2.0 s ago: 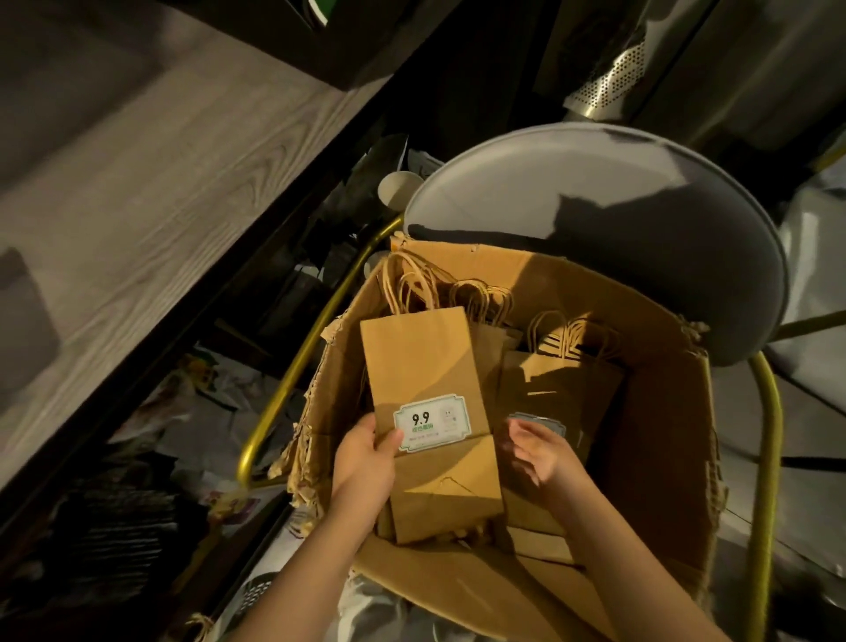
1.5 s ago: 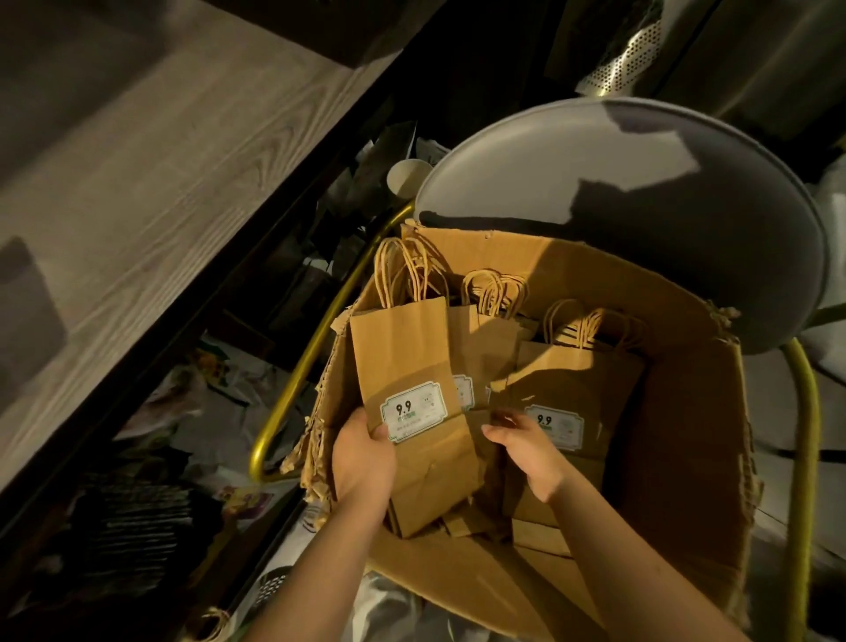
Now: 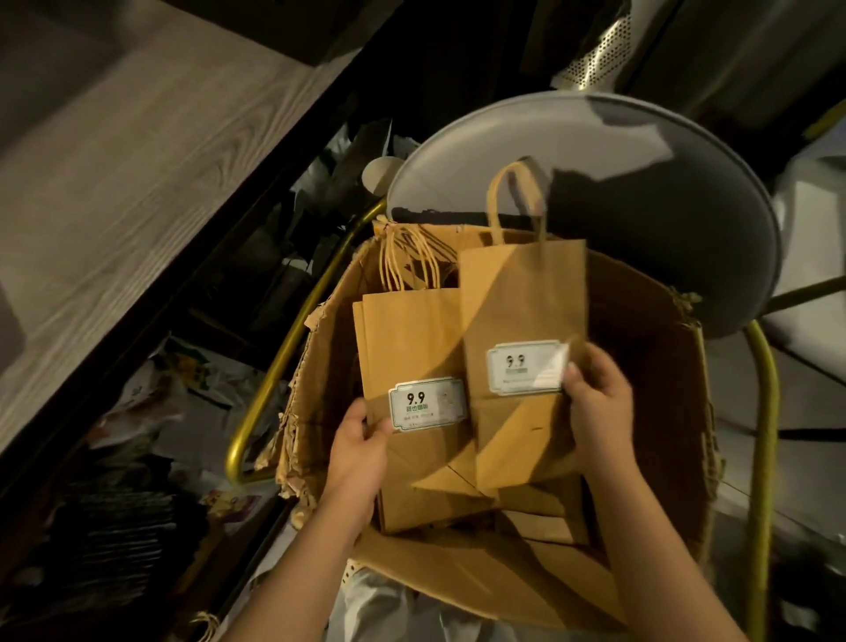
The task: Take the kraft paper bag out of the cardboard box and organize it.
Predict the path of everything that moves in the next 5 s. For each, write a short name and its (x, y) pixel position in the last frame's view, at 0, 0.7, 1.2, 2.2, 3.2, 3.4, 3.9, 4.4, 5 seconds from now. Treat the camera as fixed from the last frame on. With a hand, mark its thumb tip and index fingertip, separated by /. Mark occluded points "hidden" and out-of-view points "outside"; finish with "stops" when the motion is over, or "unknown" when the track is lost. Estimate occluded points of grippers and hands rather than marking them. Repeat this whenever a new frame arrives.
stack of kraft paper bags: (420, 410) (430, 412) (422, 409) (410, 413) (425, 412) (419, 408) (386, 411) stops
kraft paper bag with label: (526, 364) (448, 401) (438, 403) (421, 404) hidden hidden hidden hidden hidden
kraft paper bag with label: (539, 409) (539, 409) (531, 420) (568, 380) (431, 406) (422, 404) (387, 406) stops
kraft paper bag with label: hidden hidden (489, 384) (489, 384) (489, 384) (489, 384) (489, 384) (436, 387) (501, 369)
left hand: (392, 413)/(393, 392) (421, 414)/(390, 371) (403, 416)/(377, 374) (395, 423)/(373, 382) (424, 433)/(387, 374) (413, 431)/(381, 373) (377, 430)/(342, 380) stops
right hand: (569, 364)/(576, 334) (478, 398)/(476, 385) (533, 454)/(557, 437) (618, 396)/(624, 376) (482, 409)/(485, 389) (495, 428)/(489, 414) (470, 428)/(470, 412) (428, 415)/(427, 410) (545, 385)/(546, 365)

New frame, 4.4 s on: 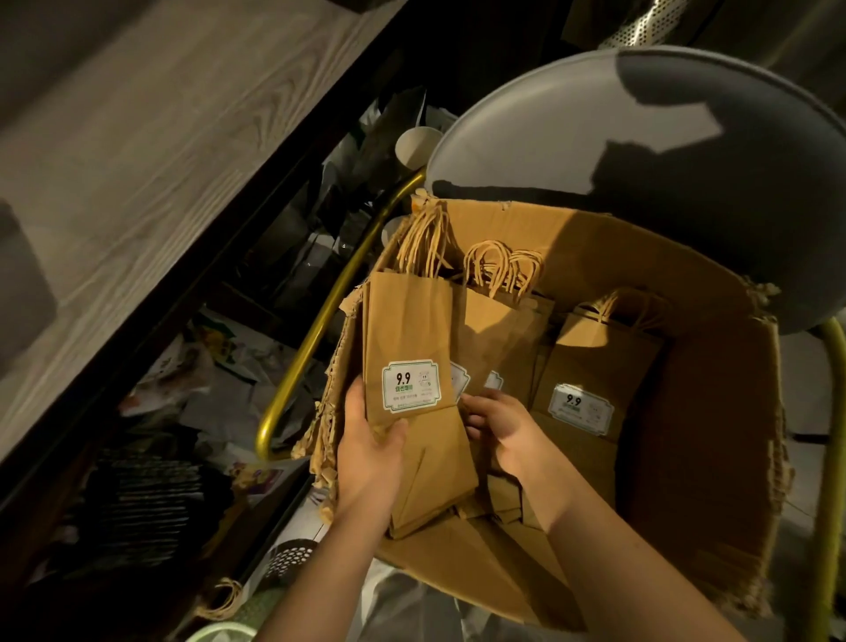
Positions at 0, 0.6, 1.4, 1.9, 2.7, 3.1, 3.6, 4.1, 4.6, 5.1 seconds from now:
stack of kraft paper bags: (415, 397) (416, 399) (405, 405) (433, 405) (428, 409) (425, 408) (429, 409) (431, 413) (440, 425) (444, 424)
kraft paper bag with label: (415, 393) (417, 395) (398, 385) hidden hidden hidden hidden hidden hidden hidden
kraft paper bag with label: (490, 377) (565, 360) (475, 397) (448, 407) (420, 406) (429, 409) (462, 420) (466, 425) hidden hidden
kraft paper bag with label: hidden (496, 371) (496, 371) (496, 371) (495, 380) (555, 375) (572, 394) (555, 412) (478, 430) (485, 425)
left hand: (403, 415)/(363, 365) (406, 418)/(369, 366) (418, 399)/(389, 362) (419, 420)/(390, 366) (409, 415)/(381, 369) (411, 413)/(380, 368) (417, 415)/(390, 371) (424, 415)/(390, 375) (445, 439)/(396, 379) (432, 434)/(401, 380)
right hand: (458, 402)/(457, 396) (587, 377)/(590, 356) (490, 394)/(493, 370) (494, 399)/(498, 378) (495, 392)/(499, 388) (590, 373)/(592, 355) (588, 378)/(595, 358) (561, 389)/(570, 375) (479, 400)/(496, 382) (573, 430)/(595, 432)

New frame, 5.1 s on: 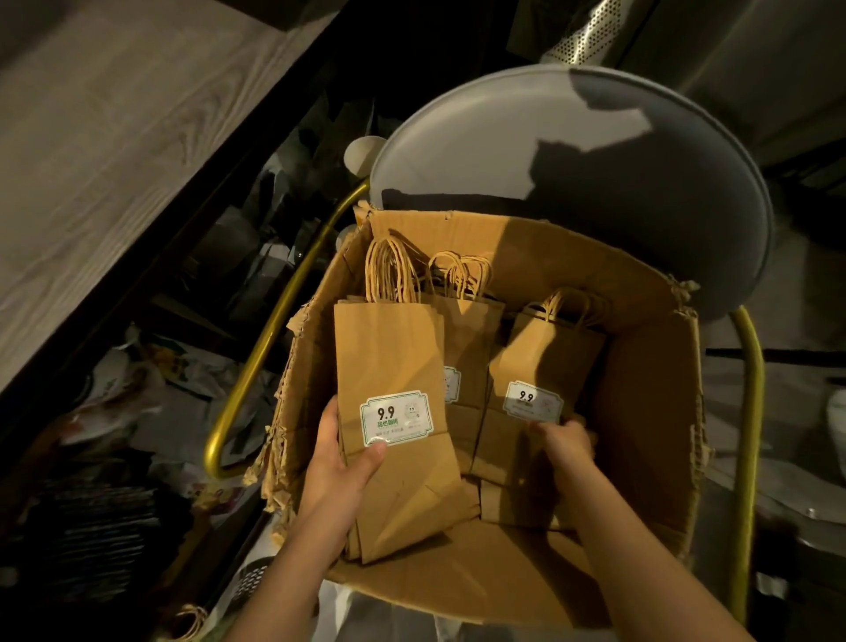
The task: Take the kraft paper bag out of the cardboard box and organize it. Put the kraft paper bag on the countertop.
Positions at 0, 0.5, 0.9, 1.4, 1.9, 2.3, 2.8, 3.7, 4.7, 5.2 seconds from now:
stack of kraft paper bags: (397, 426) (395, 426) (401, 417) (421, 388) (416, 325) outside outside outside outside outside
kraft paper bag with label: (397, 424) (396, 423) (401, 415) (420, 390) hidden hidden hidden hidden hidden hidden
kraft paper bag with label: (534, 402) (516, 407) (552, 399) (605, 373) (469, 348) hidden hidden outside outside outside
left hand: (386, 437)/(351, 386) (382, 434)/(345, 383) (390, 426)/(351, 375) (411, 415)/(359, 344) (378, 456)/(205, 255) unknown
right hand: (528, 423)/(549, 423) (511, 427)/(558, 424) (570, 412)/(577, 392) (621, 385)/(625, 354) (502, 345)/(511, 255) unknown

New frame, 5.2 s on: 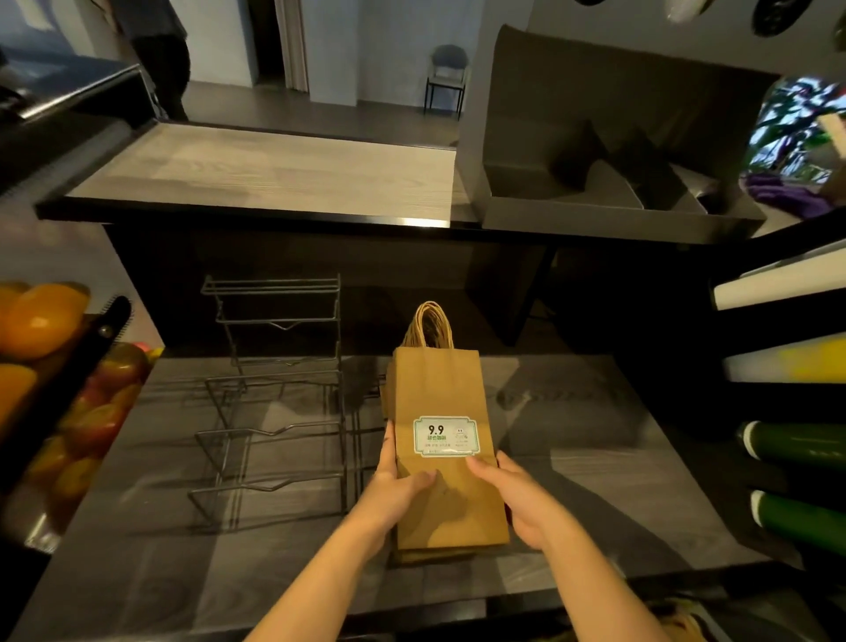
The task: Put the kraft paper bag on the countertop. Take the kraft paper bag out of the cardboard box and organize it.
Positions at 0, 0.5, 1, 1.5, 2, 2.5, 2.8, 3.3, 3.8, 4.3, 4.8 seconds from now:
stack of kraft paper bags: (446, 447) (435, 431) (436, 428) (421, 426) (421, 426) (421, 426) hidden hidden hidden hidden hidden
kraft paper bag with label: (446, 445) (435, 429) (436, 425) (422, 424) (422, 424) (422, 424) hidden hidden hidden hidden hidden
left hand: (436, 469)/(391, 420) (427, 447)/(406, 429) (427, 433)/(389, 399) (509, 449)/(479, 392) (673, 625)/(677, 594) outside outside outside outside outside outside
right hand: (456, 450)/(469, 444) (456, 423)/(476, 425) (474, 413)/(477, 418) (555, 446)/(556, 442) outside outside outside outside outside outside outside

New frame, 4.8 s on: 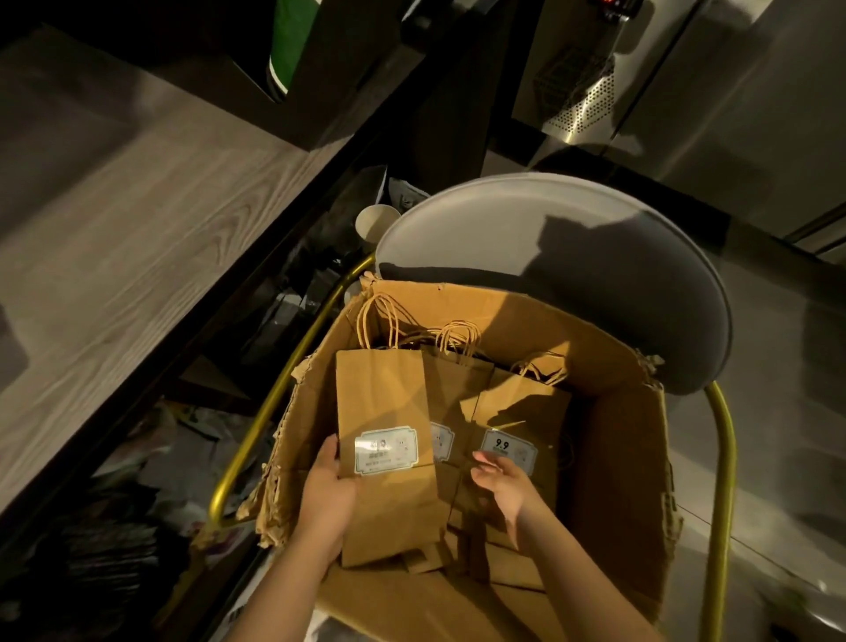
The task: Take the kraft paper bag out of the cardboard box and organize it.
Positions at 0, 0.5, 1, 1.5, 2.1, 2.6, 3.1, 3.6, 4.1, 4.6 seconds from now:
stack of kraft paper bags: (387, 455) (371, 449) (370, 450) (382, 451) (414, 463) (409, 459) (400, 456) (389, 465) (388, 465) (380, 469)
kraft paper bag with label: (449, 430) (438, 431) (437, 442) (523, 464) (432, 462) (410, 458) (403, 456) (391, 465) (389, 464) (382, 468)
kraft paper bag with label: (510, 453) (510, 453) (510, 453) (510, 453) (510, 453) (510, 453) (503, 457) (493, 457) (515, 463) (457, 472)
left hand: (367, 465)/(337, 430) (338, 469)/(318, 442) (341, 476)/(340, 440) (353, 463)/(355, 439) (424, 476)/(401, 438) (396, 469)/(378, 421) (391, 468)/(373, 421) (383, 478)/(366, 428) (380, 478)/(361, 432) (387, 475)/(366, 433)
right hand: (470, 472)/(473, 453) (426, 454)/(428, 451) (450, 444)/(462, 430) (561, 468)/(574, 444) (465, 450)/(471, 434) (509, 483)/(519, 467) (506, 494)/(533, 493) (489, 501)/(544, 484) (544, 481)/(554, 464) (490, 487)/(493, 465)

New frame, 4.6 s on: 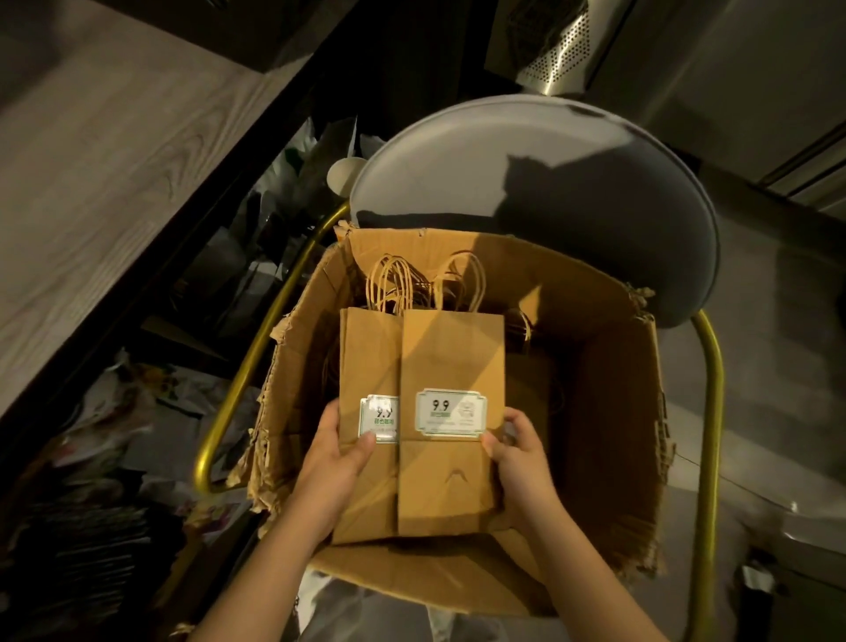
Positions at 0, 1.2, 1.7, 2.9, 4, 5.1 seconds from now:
stack of kraft paper bags: (371, 424) (367, 421) (367, 422) (390, 426) (388, 429) (368, 425)
kraft paper bag with label: (451, 421) (369, 412) (368, 414) hidden hidden hidden
kraft paper bag with label: hidden (425, 387) (422, 390) (387, 402) (394, 408) (353, 397)
kraft paper bag with label: (529, 397) (529, 397) (529, 397) (529, 397) (499, 433) (415, 402)
left hand: (380, 427)/(355, 388) (363, 439)/(333, 391) (362, 441)/(331, 392) (391, 434)/(353, 390) (377, 440)/(355, 393) (372, 427)/(354, 389)
right hand: (485, 432)/(486, 410) (441, 427)/(452, 419) (442, 411)/(445, 404) (436, 417)/(430, 411) (505, 471)/(537, 451) (474, 421)/(483, 401)

